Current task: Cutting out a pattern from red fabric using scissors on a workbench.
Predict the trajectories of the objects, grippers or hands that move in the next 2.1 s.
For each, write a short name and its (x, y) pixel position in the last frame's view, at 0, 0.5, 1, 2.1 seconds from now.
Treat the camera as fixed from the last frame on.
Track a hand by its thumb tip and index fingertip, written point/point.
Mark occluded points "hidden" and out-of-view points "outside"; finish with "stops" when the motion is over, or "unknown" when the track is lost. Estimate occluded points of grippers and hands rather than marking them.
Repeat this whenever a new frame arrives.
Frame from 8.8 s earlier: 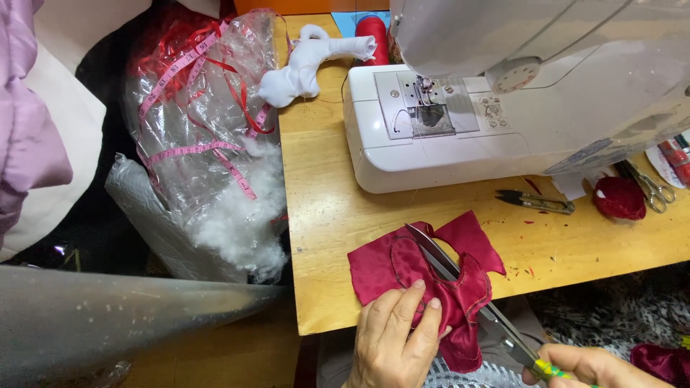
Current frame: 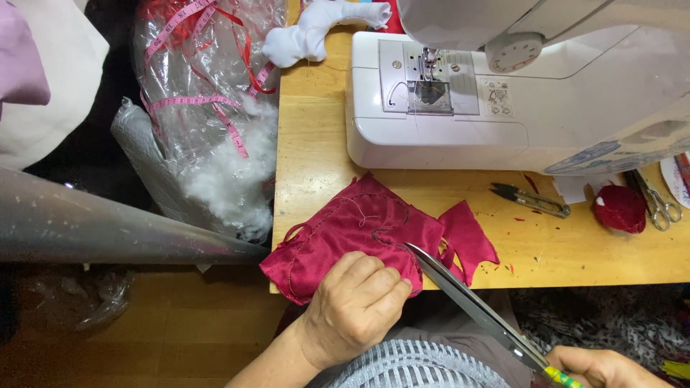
left hand: (407, 277)/(404, 285) (395, 285)/(397, 289) (390, 283)/(392, 287) (384, 298)/(386, 297)

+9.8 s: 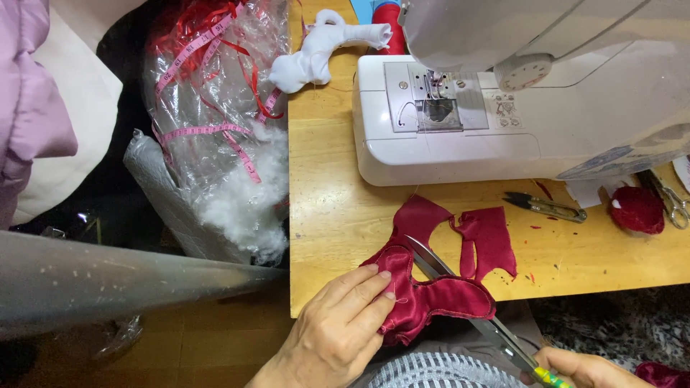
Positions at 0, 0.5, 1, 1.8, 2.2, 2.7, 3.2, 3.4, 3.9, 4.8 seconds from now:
large scissors with green-yellow handles: (498, 332) (495, 323) (502, 318) (513, 309) (520, 304) (523, 299) (530, 288) (530, 287) (532, 291) (521, 303)
stitched red satin fabric piece: (412, 293) (406, 294) (387, 293) (375, 291) (373, 292) (371, 291) (369, 293) (368, 293) (368, 292) (373, 291)
left hand: (382, 320)/(393, 297) (374, 316)/(386, 297) (356, 320)/(375, 301) (347, 313)/(367, 298) (343, 309)/(363, 294) (337, 306)/(360, 295) (336, 305)/(357, 296) (335, 305)/(357, 297) (335, 303)/(355, 295) (334, 298)/(354, 295)
right hand: (539, 387)/(526, 376) (535, 370)/(518, 377) unknown

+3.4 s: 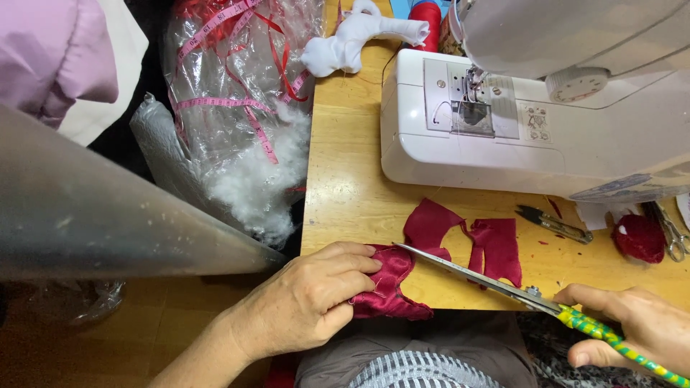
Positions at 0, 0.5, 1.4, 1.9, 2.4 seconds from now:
large scissors with green-yellow handles: (528, 300) (530, 304) (521, 313) (511, 323) (509, 320)
right hand: (569, 356)/(555, 303) (568, 351)/(559, 318) (568, 357)/(581, 362) (557, 368)/outside (554, 363)/(562, 382)

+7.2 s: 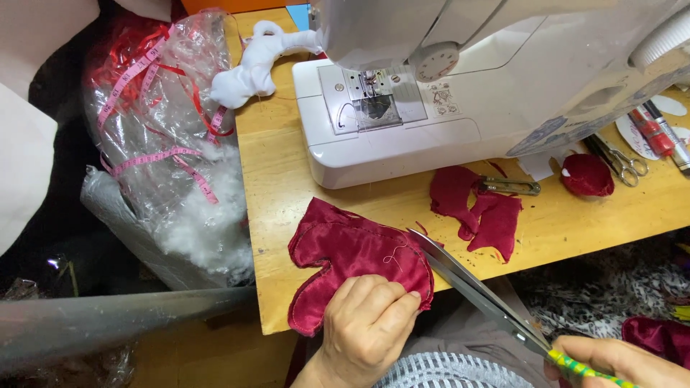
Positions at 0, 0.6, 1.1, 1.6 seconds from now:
large scissors with green-yellow handles: (515, 325) (509, 311) (512, 307) (499, 300)
left hand: (417, 296)/(414, 295) (416, 299)/(413, 298) (409, 319)/(408, 313) (405, 318)/(405, 315)
right hand: (565, 367)/(552, 387) (561, 355)/(571, 368) (581, 350)/(559, 307) (548, 341)/(552, 356)

